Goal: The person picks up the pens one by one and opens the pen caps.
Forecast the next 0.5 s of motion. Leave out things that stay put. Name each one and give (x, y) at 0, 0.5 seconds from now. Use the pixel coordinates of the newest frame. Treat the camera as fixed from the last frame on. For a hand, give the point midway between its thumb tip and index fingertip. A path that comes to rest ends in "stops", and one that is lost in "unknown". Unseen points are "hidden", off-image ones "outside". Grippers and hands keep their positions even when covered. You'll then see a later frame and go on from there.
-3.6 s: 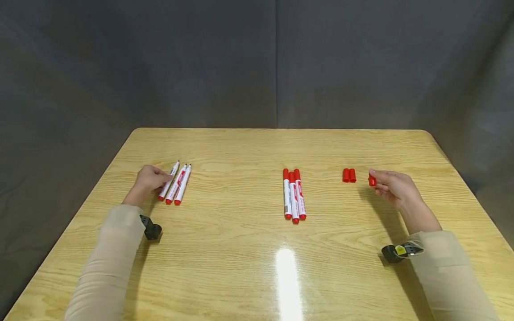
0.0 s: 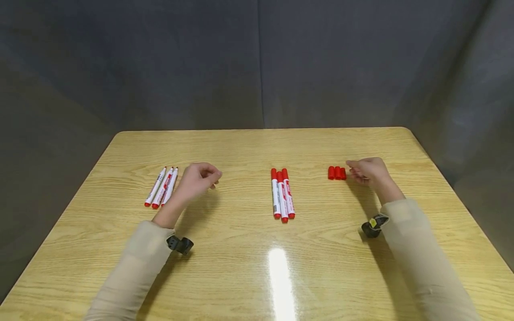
left hand: (224, 174) (239, 173)

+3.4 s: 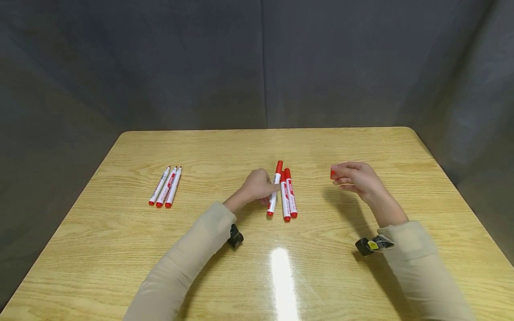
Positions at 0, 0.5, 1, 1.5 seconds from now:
white marker with red end: (274, 193) (279, 189) (285, 191) hidden
red marker cap: (279, 167) (289, 161) (299, 163) hidden
left hand: (274, 189) (281, 187) (289, 188) unknown
right hand: (328, 168) (311, 166) (294, 163) unknown

